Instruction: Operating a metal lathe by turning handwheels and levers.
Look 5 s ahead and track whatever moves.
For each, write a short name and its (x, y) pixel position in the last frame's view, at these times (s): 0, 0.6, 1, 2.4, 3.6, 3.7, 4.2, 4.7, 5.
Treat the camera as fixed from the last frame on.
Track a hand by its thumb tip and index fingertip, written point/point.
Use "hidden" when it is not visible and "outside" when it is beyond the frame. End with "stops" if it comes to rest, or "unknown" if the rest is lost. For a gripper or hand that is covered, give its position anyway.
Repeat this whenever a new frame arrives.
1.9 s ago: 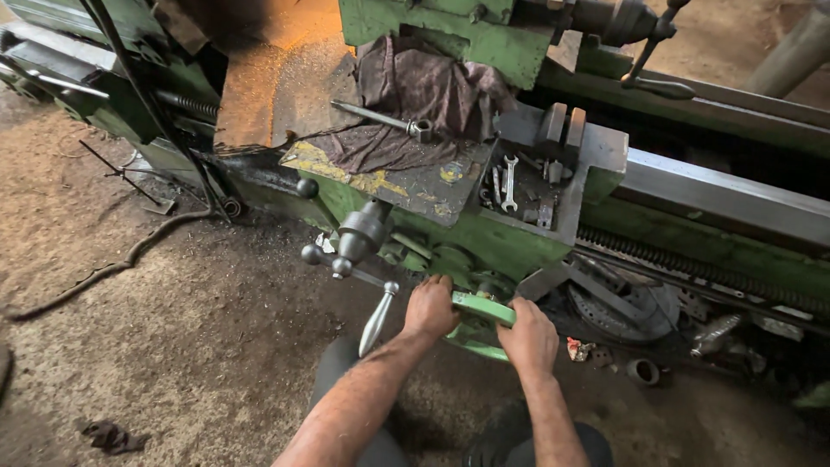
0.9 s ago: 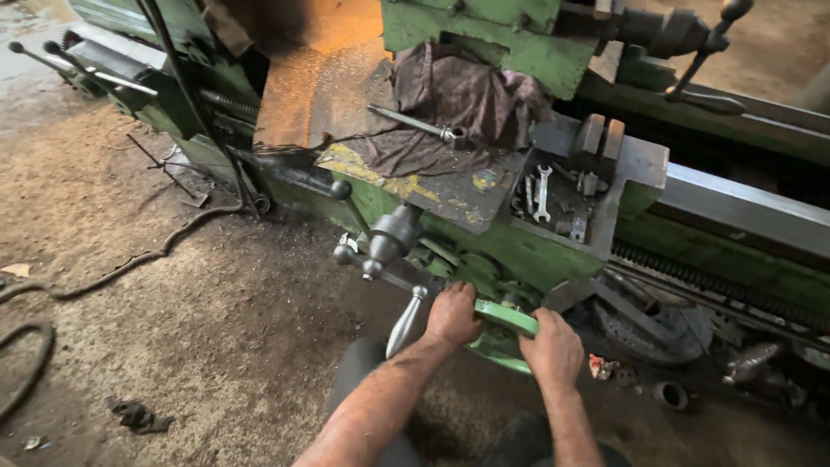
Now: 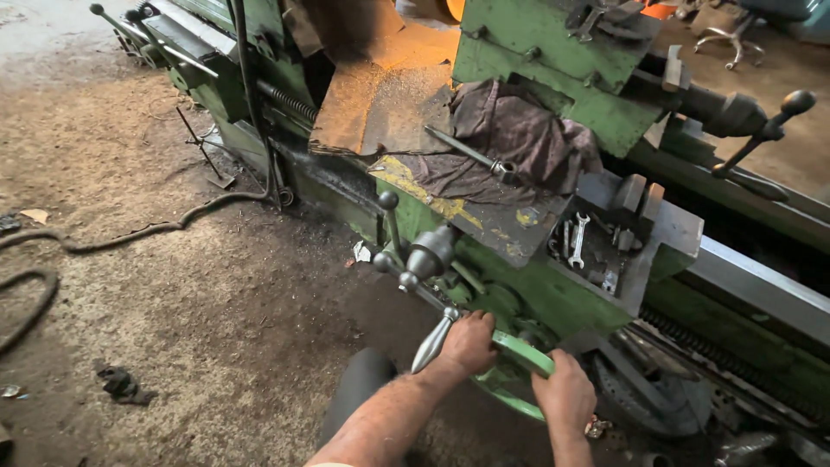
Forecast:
left hand: (493, 350)/(488, 329) (492, 349)/(487, 327) (490, 348)/(486, 328) (485, 342)/(482, 327) (480, 342)/(476, 331) (479, 343)/(475, 331) (477, 343)/(472, 331) (471, 338)/(467, 330) (472, 338)/(470, 330)
right hand: (537, 365)/(549, 361) (536, 366)/(549, 359) (534, 364)/(546, 357) (526, 370)/(538, 354) (518, 369)/(537, 344) (517, 369)/(536, 346) (520, 367)/(533, 350) (514, 365)/(524, 348) (515, 361)/(524, 348)

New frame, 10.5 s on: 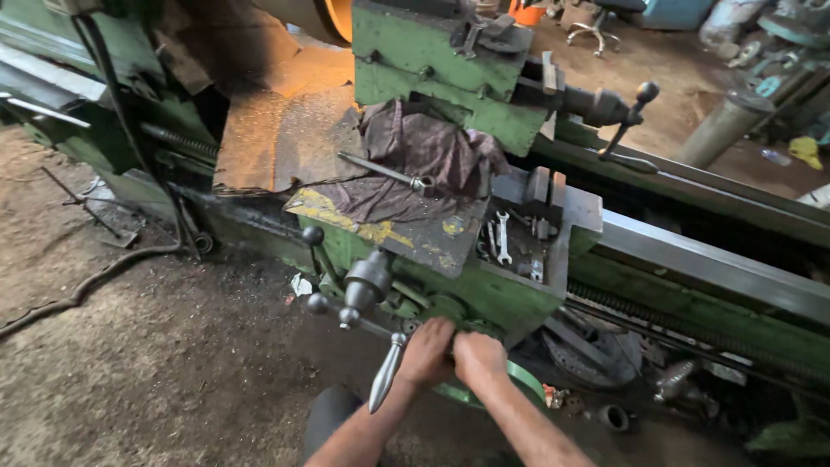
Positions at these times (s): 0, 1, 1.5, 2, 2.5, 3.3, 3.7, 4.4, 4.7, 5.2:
green lathe handwheel: (482, 379) (481, 372) (477, 370) (475, 368) (475, 368) (484, 374) (478, 373) (473, 371) (471, 372) (472, 365)
left hand: (452, 355)/(452, 324) (451, 344)/(442, 338) (450, 343)/(442, 337) (447, 343)/(438, 337) (445, 347)/(438, 337) (442, 347)/(435, 337) (448, 358)/(436, 338) (445, 356)/(431, 337) (437, 351)/(428, 335) (430, 345)/(427, 328)
right hand: (467, 359)/(465, 351) (500, 379)/(518, 368) (499, 376)/(519, 372) (498, 376)/(523, 364) (498, 375)/(525, 363) (473, 368)/(482, 349) (465, 371)/(473, 356) (455, 365)/(466, 355) (454, 364)/(465, 356) (457, 355)/(461, 354)

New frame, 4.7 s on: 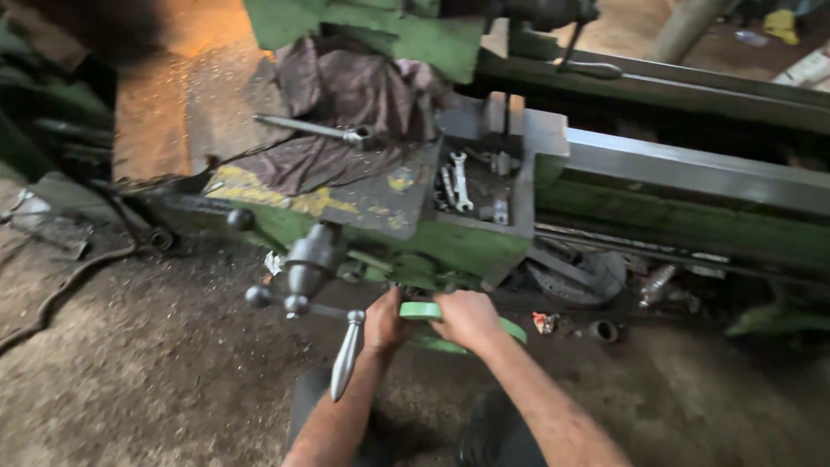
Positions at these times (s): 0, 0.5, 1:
left hand: (417, 311)/(405, 297) (409, 306)/(403, 290) (426, 306)/(424, 290)

